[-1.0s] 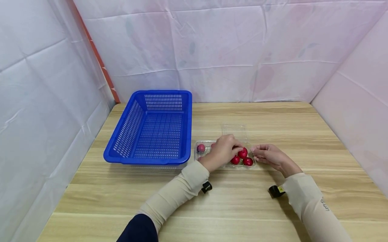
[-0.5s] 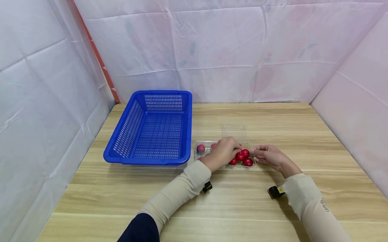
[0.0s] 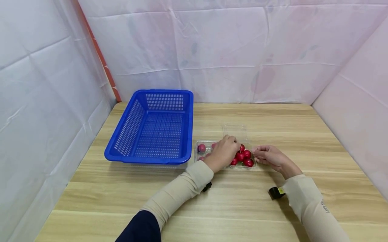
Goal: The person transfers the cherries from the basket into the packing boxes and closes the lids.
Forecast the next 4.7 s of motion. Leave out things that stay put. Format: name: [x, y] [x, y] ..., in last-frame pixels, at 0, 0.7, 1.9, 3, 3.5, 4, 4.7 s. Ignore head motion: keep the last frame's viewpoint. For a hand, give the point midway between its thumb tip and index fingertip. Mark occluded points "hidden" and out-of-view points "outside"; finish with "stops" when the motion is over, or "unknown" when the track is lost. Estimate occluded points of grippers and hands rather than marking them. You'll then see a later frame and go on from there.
left hand: [246, 149] [256, 164] [242, 181] [241, 178] [241, 175] [238, 151] [243, 167]
right hand: [260, 153] [260, 153] [261, 136] [260, 121] [263, 123] [263, 135] [258, 157]

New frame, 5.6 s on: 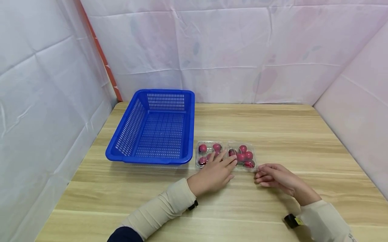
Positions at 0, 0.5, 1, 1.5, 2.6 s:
clear plastic clamshell box: [241, 156] [242, 157] [245, 163] [245, 166] [245, 166]
bunch of red cherries: [242, 155] [242, 155] [246, 161] [245, 164] [245, 164]
left hand: [243, 171] [244, 171] [240, 181] [240, 180] [237, 186]
right hand: [265, 172] [266, 173] [271, 181] [271, 185] [270, 185]

